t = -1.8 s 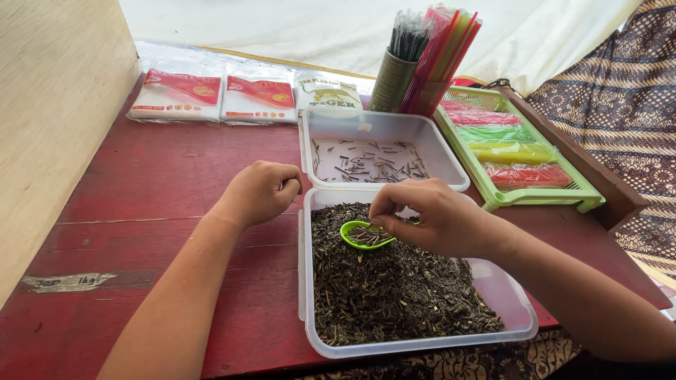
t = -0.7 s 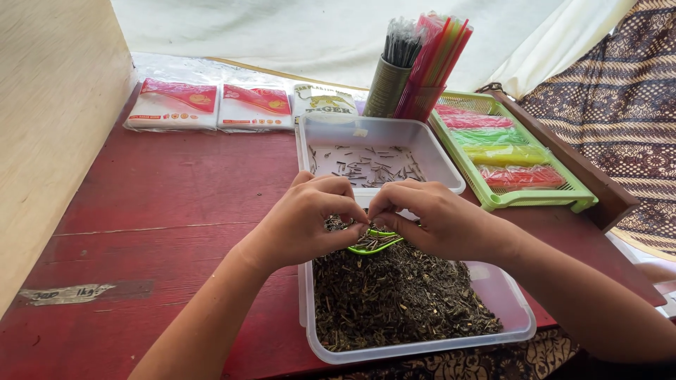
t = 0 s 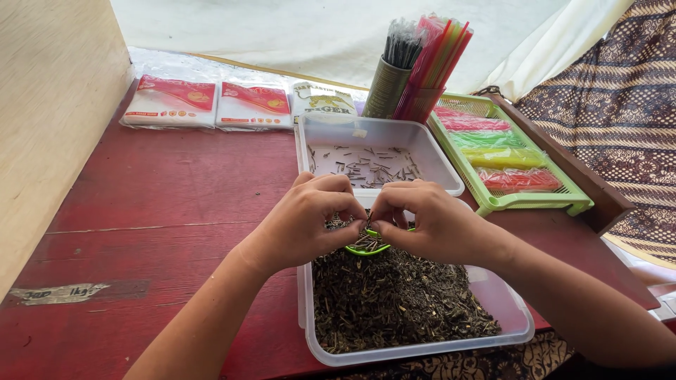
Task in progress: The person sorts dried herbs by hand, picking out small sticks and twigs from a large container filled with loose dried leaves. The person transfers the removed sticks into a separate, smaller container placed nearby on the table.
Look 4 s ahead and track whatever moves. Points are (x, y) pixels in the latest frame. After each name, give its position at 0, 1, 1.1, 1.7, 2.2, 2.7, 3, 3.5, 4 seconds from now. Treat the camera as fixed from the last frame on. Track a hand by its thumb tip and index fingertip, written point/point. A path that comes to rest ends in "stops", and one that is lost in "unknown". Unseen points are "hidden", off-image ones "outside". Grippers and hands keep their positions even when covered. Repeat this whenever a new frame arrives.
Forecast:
thin forked brown twig: (369, 220) (370, 210) (370, 211) (370, 219) (377, 223) (471, 240) (437, 231) (435, 238) (463, 229)
left hand: (365, 225)/(353, 227) (365, 216)/(353, 218) (365, 217)/(351, 219) (364, 225)/(351, 225) (376, 231)/(362, 232) (361, 210)/(361, 213) (345, 191)/(339, 202) (344, 184)/(342, 194) (335, 179)/(333, 191)
right hand: (373, 225)/(385, 229) (370, 218)/(380, 224) (371, 218)/(380, 225) (375, 219)/(375, 209) (385, 220)/(386, 221) (483, 240)/(484, 240) (444, 236)/(449, 236) (440, 236)/(443, 236) (478, 225)/(478, 223)

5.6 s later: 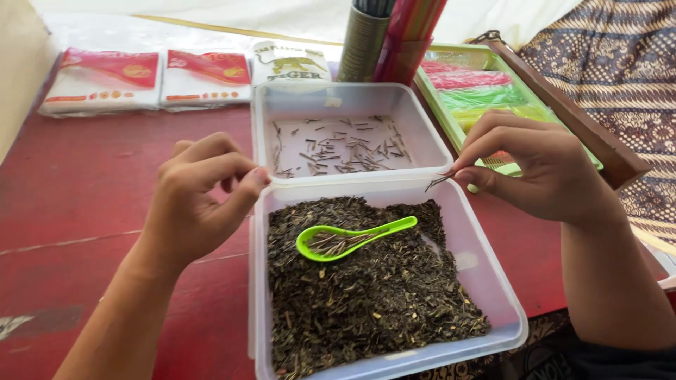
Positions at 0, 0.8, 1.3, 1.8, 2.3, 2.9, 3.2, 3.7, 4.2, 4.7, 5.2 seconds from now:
thin forked brown twig: (437, 182) (429, 213) (416, 219) (414, 225) (413, 223) (413, 220) (411, 214) (414, 222) stops
right hand: (458, 179)/(458, 170) (438, 212)/(441, 211) (425, 218)/(428, 216) (421, 224)/(423, 221) (420, 224)/(423, 220) (419, 219)/(423, 218) (421, 212)/(424, 212) (421, 223)/(426, 222) (426, 218)/(432, 219) (425, 220)/(437, 221) (427, 224)/(436, 225)

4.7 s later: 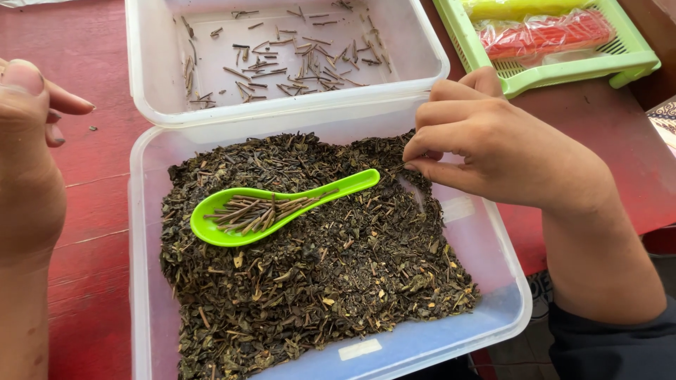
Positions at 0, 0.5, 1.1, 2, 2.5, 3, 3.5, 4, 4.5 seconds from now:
left hand: (19, 69)/(83, 120) (18, 71)/(82, 121) (20, 69)/(66, 114) (32, 70)/(82, 112) (36, 65)/(91, 110) (44, 68)/(96, 109) (47, 66)/(96, 112) stops
right hand: (403, 164)/(420, 166) (407, 168)/(419, 170) (409, 167)/(415, 170) (420, 158)/(420, 166) (413, 163)/(415, 168) (409, 163)/(408, 169) (410, 158)/(408, 161) (408, 161)/(408, 164) (406, 164)/(409, 169)

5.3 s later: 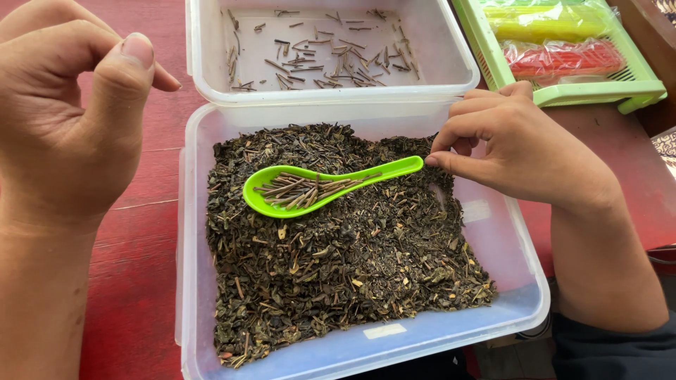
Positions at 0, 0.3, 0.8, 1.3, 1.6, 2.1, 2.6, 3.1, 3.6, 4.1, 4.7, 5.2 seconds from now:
thin forked brown twig: (421, 161) (422, 160) (425, 162) (422, 165) (422, 165) (422, 161) (423, 154) (428, 147) (466, 105) (312, 165) (382, 92) outside
left hand: (139, 36)/(166, 87) (141, 37)/(166, 88) (150, 37)/(174, 86) (152, 35)/(176, 85) (152, 39)/(176, 87) (157, 39)/(179, 85) (159, 41)/(183, 86) (158, 43)/(182, 85) (151, 42)/(177, 91) (136, 47)/(145, 101) (128, 46)/(132, 102) (156, 46)/(180, 89)
right hand: (431, 165)/(441, 169) (431, 163)/(446, 169) (436, 163)/(451, 167) (432, 164)/(446, 171) (431, 166)/(449, 172) (426, 162)/(440, 164) (435, 155)/(438, 151) (446, 142)/(449, 138) (487, 97)/(501, 95) (328, 161)/(346, 154) (418, 81)/(429, 71) outside

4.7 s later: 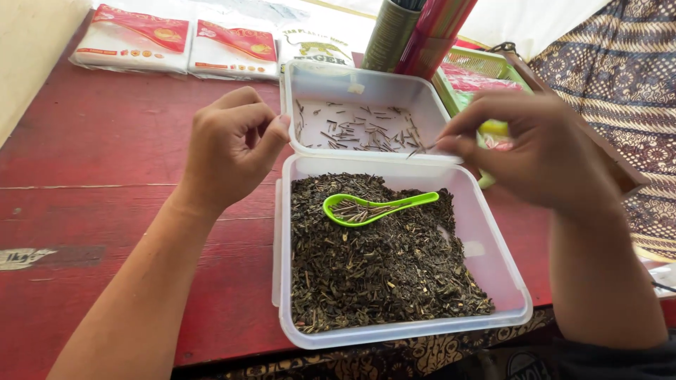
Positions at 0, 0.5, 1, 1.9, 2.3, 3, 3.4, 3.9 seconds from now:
thin forked brown twig: (420, 150) (556, 106) hidden hidden hidden hidden hidden hidden
left hand: (282, 117)/(271, 146) (289, 118)/(293, 142) (280, 119)/(283, 143) (295, 122)/(296, 145) (301, 123)/(289, 151) (308, 134)/(284, 159) stops
right hand: (440, 145)/(446, 141) (591, 90)/(594, 91) (543, 119)/(549, 119) (460, 244)/(463, 253) (426, 257)/(418, 253) (312, 258)/(329, 258) (308, 263)/(327, 257) (309, 265)/(333, 264)

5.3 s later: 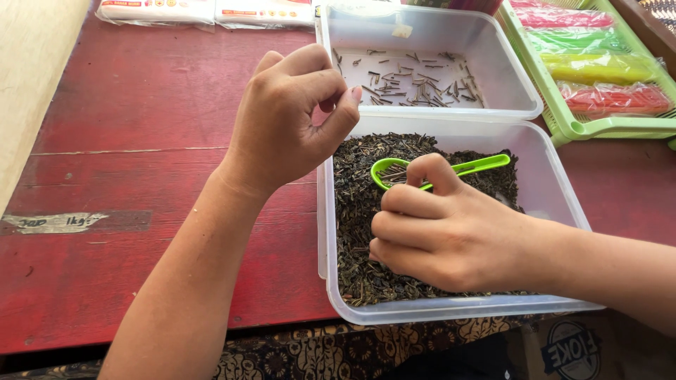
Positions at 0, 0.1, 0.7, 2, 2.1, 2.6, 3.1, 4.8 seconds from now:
short brown stick: hidden hidden hidden hidden hidden (366, 252) (372, 234) hidden
left hand: (356, 89)/(327, 121) (355, 90)/(326, 122) (356, 91)/(327, 121) (357, 91)/(330, 121) (356, 91)/(330, 121) (357, 91)/(330, 121) (357, 90)/(328, 124) (363, 90)/(345, 121)
right hand: (369, 248)/(391, 246) (369, 247)/(390, 248) (366, 249)/(392, 250) (358, 248)/(387, 245) (358, 249)/(384, 244) (364, 248)/(384, 242) (387, 239)/(406, 231) outside

